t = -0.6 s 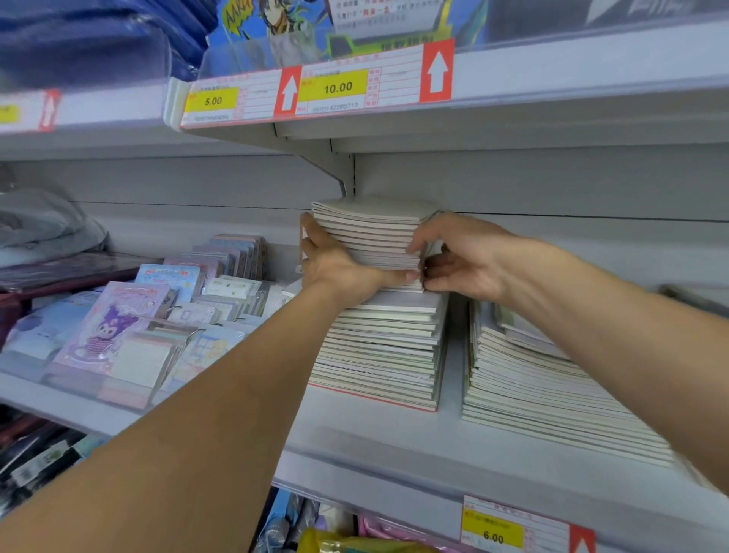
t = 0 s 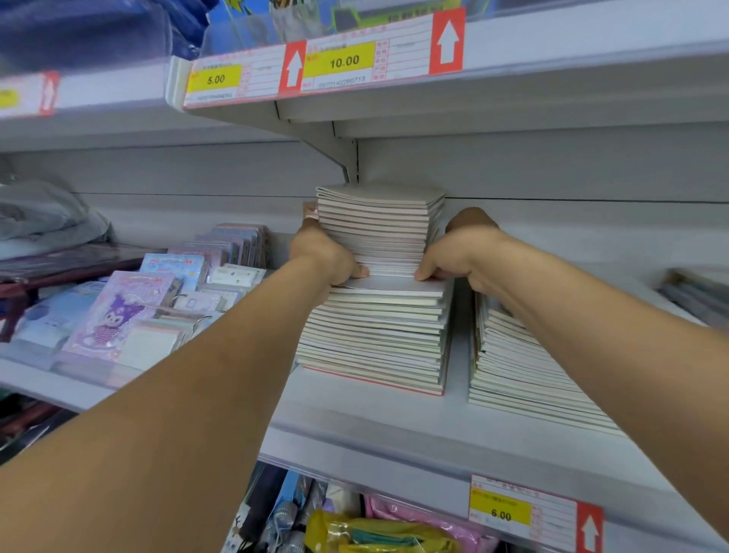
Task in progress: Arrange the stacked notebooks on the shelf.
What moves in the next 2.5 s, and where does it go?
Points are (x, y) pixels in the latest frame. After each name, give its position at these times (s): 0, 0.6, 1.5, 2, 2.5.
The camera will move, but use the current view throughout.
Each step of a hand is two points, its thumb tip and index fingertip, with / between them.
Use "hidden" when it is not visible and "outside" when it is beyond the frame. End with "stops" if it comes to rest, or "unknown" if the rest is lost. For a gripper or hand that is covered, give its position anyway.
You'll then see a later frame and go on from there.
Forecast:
left hand: (366, 261)/(338, 233) (330, 263)/(335, 252) (313, 156)/(321, 191) (320, 158)/(342, 202) (385, 261)/(349, 188)
right hand: (415, 279)/(434, 261) (415, 261)/(428, 234) (462, 158)/(409, 199) (466, 148)/(412, 188) (409, 247)/(416, 186)

